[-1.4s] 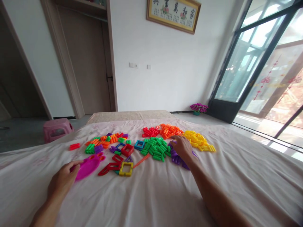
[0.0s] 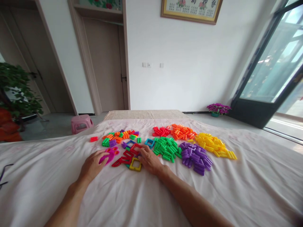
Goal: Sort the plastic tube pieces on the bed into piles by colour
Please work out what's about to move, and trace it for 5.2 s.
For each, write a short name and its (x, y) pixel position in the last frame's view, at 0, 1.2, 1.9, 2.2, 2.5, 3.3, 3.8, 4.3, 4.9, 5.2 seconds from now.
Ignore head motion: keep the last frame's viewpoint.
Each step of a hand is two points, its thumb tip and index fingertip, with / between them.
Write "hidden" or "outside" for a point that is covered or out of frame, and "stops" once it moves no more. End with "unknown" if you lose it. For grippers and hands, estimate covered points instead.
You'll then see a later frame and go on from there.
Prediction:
pink paw-shaped plastic plate: (109, 155) (110, 158) (110, 158) (110, 158) (106, 162) (105, 128) (128, 127) (132, 137) (140, 135) (129, 129)
right hand: (139, 157)/(135, 152) (141, 153)/(140, 159) (140, 154)/(141, 160) (141, 153)/(142, 160) stops

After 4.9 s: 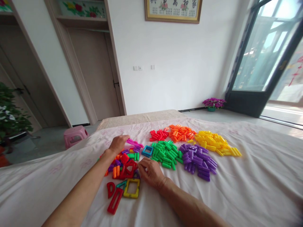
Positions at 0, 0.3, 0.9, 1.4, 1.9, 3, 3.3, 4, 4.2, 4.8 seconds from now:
pink paw-shaped plastic plate: (134, 143) (120, 139) (79, 169) stops
purple tube piece: hidden (135, 154) (158, 147) (174, 142) (187, 146) hidden hidden hidden hidden hidden
green tube piece: hidden hidden (130, 154) (130, 154) (130, 154) (130, 154) (130, 154) (149, 143) (160, 141) hidden
left hand: (125, 140)/(129, 141) (110, 139)/(112, 138) (69, 175)/(69, 174) unknown
right hand: (140, 166)/(141, 174) (140, 165)/(141, 172) (137, 153)/(133, 152) (178, 143)/(174, 138) (188, 143)/(185, 142) (159, 149)/(157, 143) (140, 155)/(135, 150) (153, 145)/(149, 140) (163, 142)/(161, 138) (135, 153)/(135, 153)

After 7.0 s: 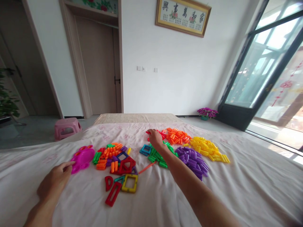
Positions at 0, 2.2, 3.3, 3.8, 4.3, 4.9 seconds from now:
orange tube block: (114, 167) (114, 167) (114, 167) (114, 167) (114, 167) (153, 142)
right hand: (151, 134)/(148, 132) (134, 156)/(129, 154) (173, 144)/(170, 146) (174, 146)/(171, 146) (117, 166)/(116, 161) (153, 146)/(152, 139)

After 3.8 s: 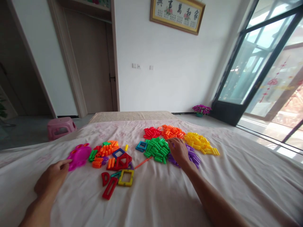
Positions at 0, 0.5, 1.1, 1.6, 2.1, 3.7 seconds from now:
orange tube block: (111, 163) (111, 164) (148, 138) (171, 130) hidden hidden
right hand: (168, 142)/(166, 142) (113, 163)/(112, 158) (148, 142)/(147, 135) (173, 134)/(172, 127) (125, 147)/(120, 142) (131, 144)/(126, 141)

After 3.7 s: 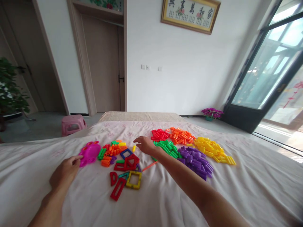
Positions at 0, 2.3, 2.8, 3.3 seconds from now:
yellow tube piece: (134, 148) (133, 148) (196, 139) hidden
right hand: (139, 145)/(134, 142) (136, 149)/(133, 148) (197, 140)/(196, 139) (168, 139)/(164, 137)

